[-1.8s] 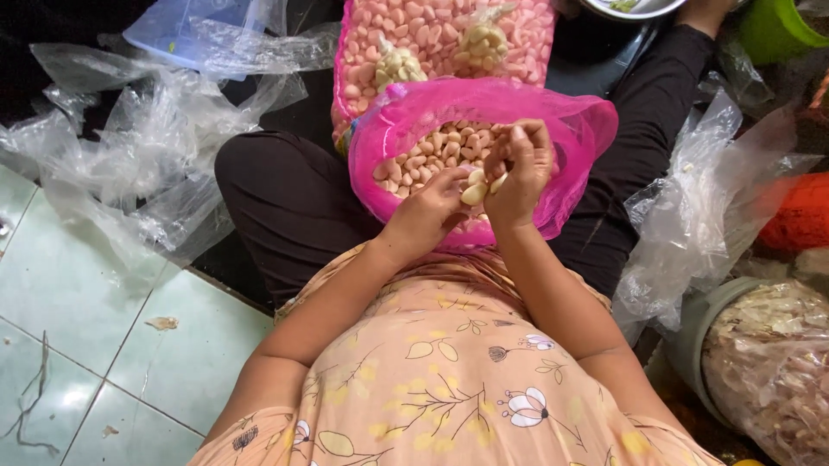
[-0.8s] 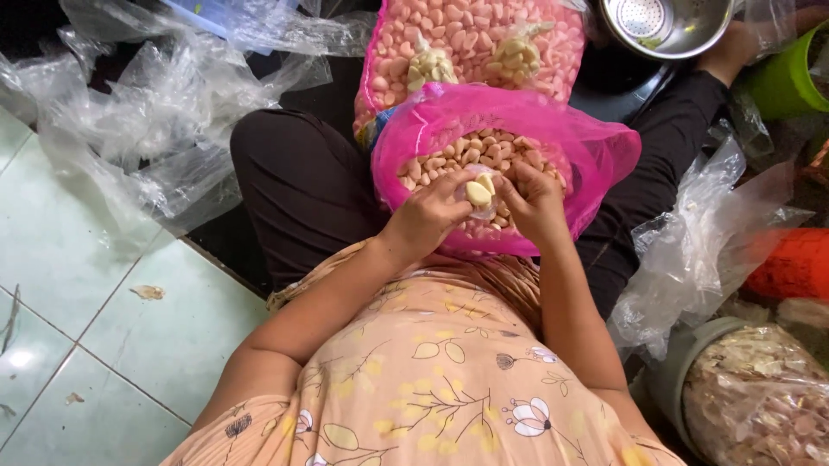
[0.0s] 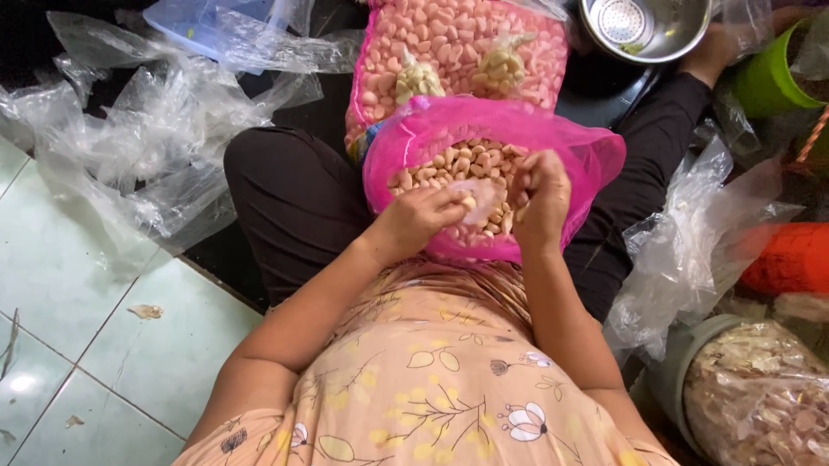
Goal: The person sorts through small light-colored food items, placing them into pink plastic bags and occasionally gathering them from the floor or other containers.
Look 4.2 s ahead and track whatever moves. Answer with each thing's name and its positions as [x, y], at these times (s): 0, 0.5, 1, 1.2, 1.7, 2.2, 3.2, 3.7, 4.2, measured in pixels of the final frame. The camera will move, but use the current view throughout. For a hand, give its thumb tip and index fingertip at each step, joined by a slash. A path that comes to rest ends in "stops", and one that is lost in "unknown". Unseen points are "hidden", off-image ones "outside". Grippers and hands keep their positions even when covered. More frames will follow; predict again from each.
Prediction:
small clear plastic bag: [475, 202] [464, 188] [449, 187] [445, 184] [440, 190] [439, 189] [462, 181] [480, 183] [470, 186]
handful of peeled garlic cloves: hidden hidden hidden hidden hidden hidden [510, 203] [521, 146] [507, 147]
left hand: [457, 216]/[462, 210] [448, 207]/[455, 207] [437, 209]/[441, 207] [437, 206]/[441, 204] [432, 214]/[436, 208] [434, 210]/[440, 204] [456, 206]/[462, 198] [475, 208]/[477, 205] [464, 215]/[468, 210]
right hand: [537, 155]/[523, 168] [484, 169]/[458, 157] [467, 220]/[460, 157] [454, 216]/[462, 175] [470, 226]/[465, 190] [469, 221]/[470, 201] [527, 165]/[513, 172] [550, 124]/[528, 123] [521, 142]/[506, 135]

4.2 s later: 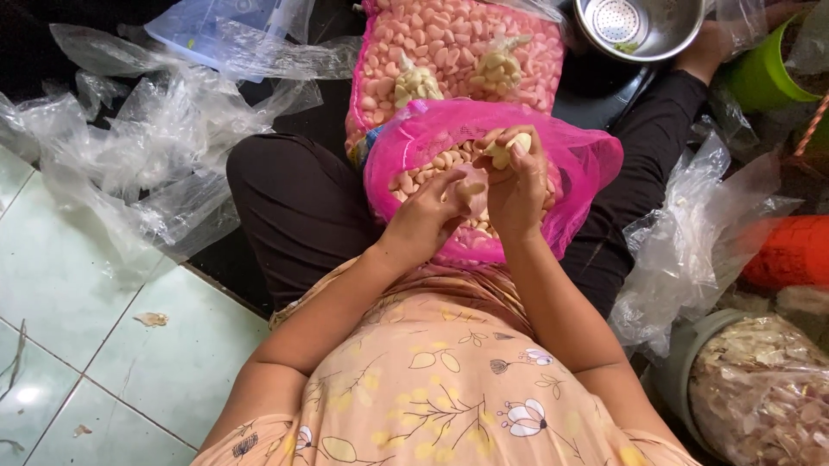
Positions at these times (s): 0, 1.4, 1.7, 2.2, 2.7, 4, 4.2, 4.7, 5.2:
small clear plastic bag: [470, 190] [467, 193] [477, 178] [515, 157] [459, 250] [460, 210] [439, 197] [457, 206] [438, 205]
handful of peeled garlic cloves: [505, 151] [463, 193] [470, 173] hidden hidden hidden hidden hidden hidden
left hand: [464, 219]/[469, 214] [459, 208]/[464, 206] [459, 190]/[461, 188] [500, 163]/[502, 149] [443, 253]/[460, 251] [455, 230]/[452, 221] [453, 239]/[456, 227] [446, 213]/[442, 203] [436, 215]/[434, 210]
right hand: [519, 146]/[504, 139] [486, 182]/[490, 189] [499, 157]/[501, 169] [460, 182]/[460, 149] [639, 144]/[612, 169] [469, 242]/[467, 240] [467, 240]/[459, 234] [433, 243]/[449, 230] [454, 227]/[454, 220]

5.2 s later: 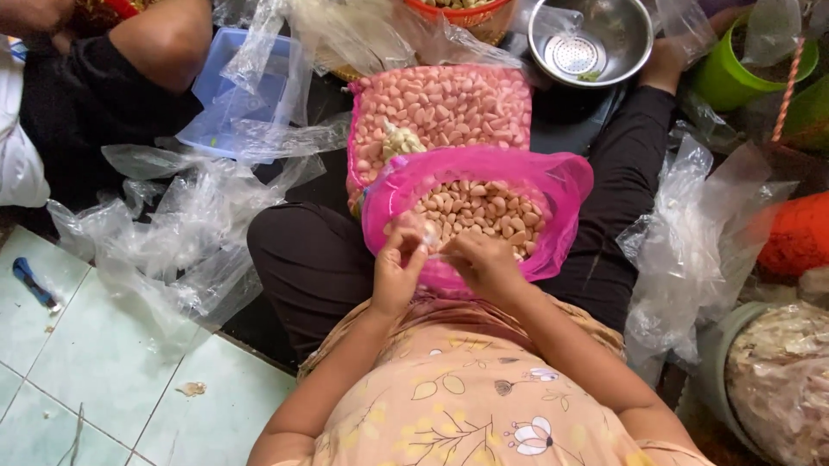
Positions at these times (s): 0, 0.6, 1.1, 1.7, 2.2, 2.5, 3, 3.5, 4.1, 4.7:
small clear plastic bag: [427, 239] [439, 260] [442, 256] [452, 259] [444, 265] [443, 263] [444, 254] [448, 266] [450, 252] [443, 257]
left hand: [427, 249]/[424, 244] [432, 253]/[434, 245] [431, 245]/[429, 236] [450, 270]/[448, 266] [438, 254]/[436, 243] [435, 252]/[425, 237] [439, 243]/[437, 230] [413, 230]/[413, 227] [439, 238]/[440, 234] [443, 246]/[442, 248]
right hand: [445, 258]/[445, 251] [453, 251]/[447, 252] [447, 241]/[446, 237] [436, 249]/[441, 240] [438, 246]/[436, 236] [438, 257]/[439, 241] [444, 238]/[450, 223] [457, 242]/[478, 221] [449, 242]/[467, 224] [440, 242]/[441, 229]

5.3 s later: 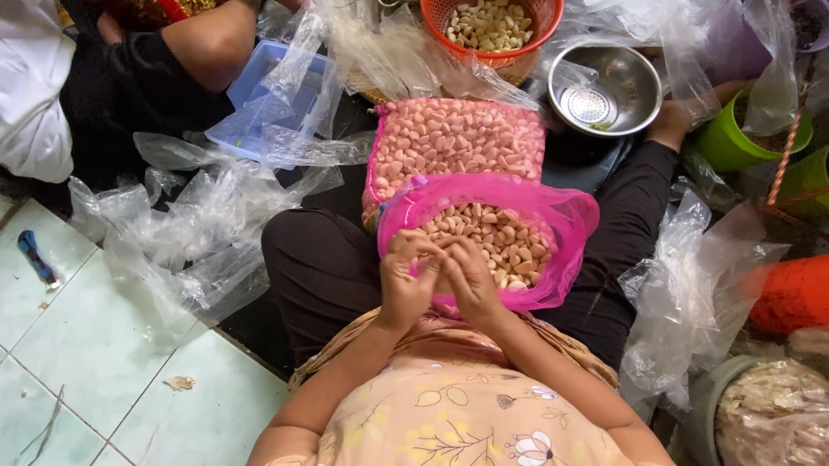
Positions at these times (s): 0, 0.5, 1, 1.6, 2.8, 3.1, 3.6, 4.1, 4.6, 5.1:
small clear plastic bag: [438, 269] [494, 190] [483, 95] hidden hidden hidden hidden hidden hidden hidden
small clear plastic bag: hidden hidden hidden hidden [479, 247] [459, 247] [466, 257] [469, 273] [453, 274] [474, 280]
left hand: [448, 255]/[444, 260] [364, 233]/[359, 231] [346, 248]/[342, 240] [332, 240]/[332, 238] [437, 277]/[432, 284] [467, 302]/[456, 294] [452, 298]/[454, 285] [455, 289]/[457, 280] [444, 282]/[442, 282] [465, 303]/[468, 293]
right hand: [446, 259]/[432, 267] [510, 162]/[500, 199] [520, 111]/[509, 107] [672, 303]/[693, 308] [467, 286]/[475, 279] [476, 278]/[481, 269] [464, 294]/[480, 280] [465, 295]/[473, 279] [464, 296]/[461, 292] [479, 300]/[477, 287]

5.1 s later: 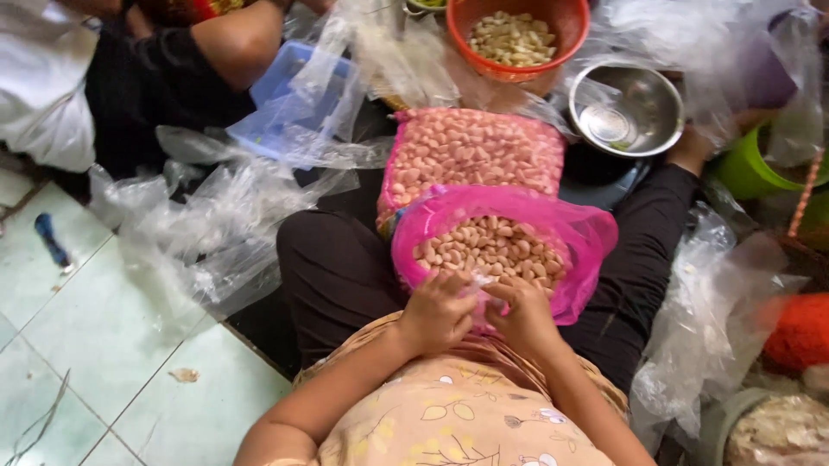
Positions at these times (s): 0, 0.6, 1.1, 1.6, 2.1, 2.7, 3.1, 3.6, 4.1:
small clear plastic bag: [482, 290] [457, 293] [456, 290] [453, 277] [444, 264] [451, 260] [451, 265] [471, 258] [468, 256]
handful of peeled garlic cloves: hidden hidden hidden hidden hidden hidden hidden [519, 245] [478, 244]
left hand: [473, 312]/[477, 303] [460, 335]/[454, 310] [437, 311]/[458, 303] [443, 304]/[455, 299] [436, 293]/[440, 286] [452, 282]/[456, 275] [441, 284]/[453, 277] [465, 275]/[466, 271] [468, 284]/[468, 278]
right hand: [486, 309]/[484, 297] [442, 242]/[458, 223] [440, 259]/[457, 229] [446, 251]/[459, 231] [459, 272]/[461, 237] [466, 280]/[469, 266] [490, 229]/[483, 237] [546, 213]/[522, 222] [505, 220]/[483, 229]

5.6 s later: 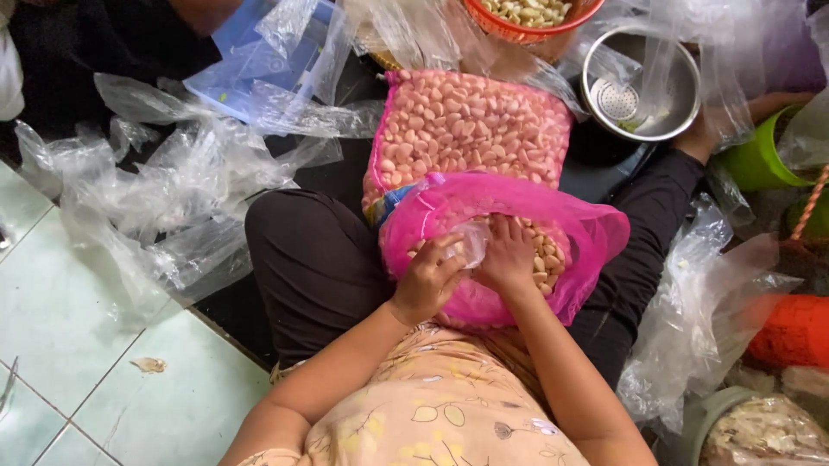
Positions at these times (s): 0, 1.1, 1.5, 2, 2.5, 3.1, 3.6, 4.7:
small clear plastic bag: [468, 245] [465, 241] [471, 244] [479, 257] [471, 258] [471, 261] [480, 256] [494, 243]
handful of peeled garlic cloves: hidden hidden hidden [525, 257] [501, 249] [466, 261] [478, 258] hidden
left hand: [470, 266]/[467, 261] [470, 262]/[468, 257] [469, 266]/[471, 260] [473, 279]/[478, 269] [476, 279]/[480, 274] [476, 281]/[480, 278] [473, 271]/[475, 273] [488, 264]/[489, 262]
right hand: [470, 256]/[482, 225] [466, 279]/[479, 264] [509, 248]/[511, 248] [542, 231]/[526, 229] [514, 229]/[489, 227] [491, 245]/[493, 229] [490, 252]/[497, 253] [486, 282]/[487, 263]

